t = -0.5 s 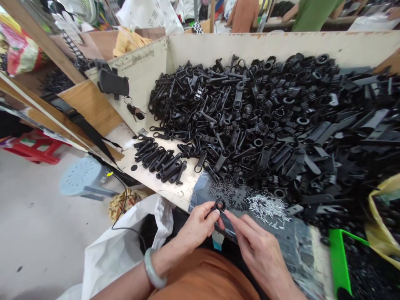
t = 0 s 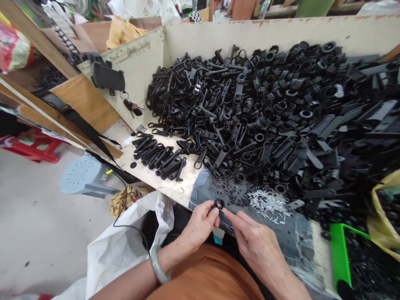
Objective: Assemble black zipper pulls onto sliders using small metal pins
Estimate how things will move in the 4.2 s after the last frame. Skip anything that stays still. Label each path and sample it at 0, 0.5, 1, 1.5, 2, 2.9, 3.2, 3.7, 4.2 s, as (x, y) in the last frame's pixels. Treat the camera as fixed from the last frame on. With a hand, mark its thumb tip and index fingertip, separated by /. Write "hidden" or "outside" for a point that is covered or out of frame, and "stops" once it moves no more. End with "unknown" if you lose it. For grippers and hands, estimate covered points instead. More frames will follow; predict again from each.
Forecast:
black plastic piece with ring end: (218, 210) (220, 211) (187, 181) (200, 185) (212, 192) (218, 195) (219, 193) (222, 192) (230, 210)
flat black plastic tab: hidden hidden hidden (296, 162) (302, 179) (229, 202) (225, 201) (225, 201) (228, 214)
left hand: (222, 206)/(221, 215) (219, 212)/(221, 216) (197, 187)/(194, 187) (208, 187)/(206, 185) (215, 190)/(218, 182) (228, 195)/(225, 187) (229, 196)/(230, 193) (233, 195)/(233, 191) (235, 218)/(240, 210)
right hand: (239, 222)/(222, 210) (236, 229)/(222, 214) (281, 217)/(268, 208) (294, 166)/(293, 167) (306, 186)/(307, 184) (237, 217)/(230, 205) (233, 217)/(226, 206) (231, 218)/(225, 204) (225, 215)/(219, 201)

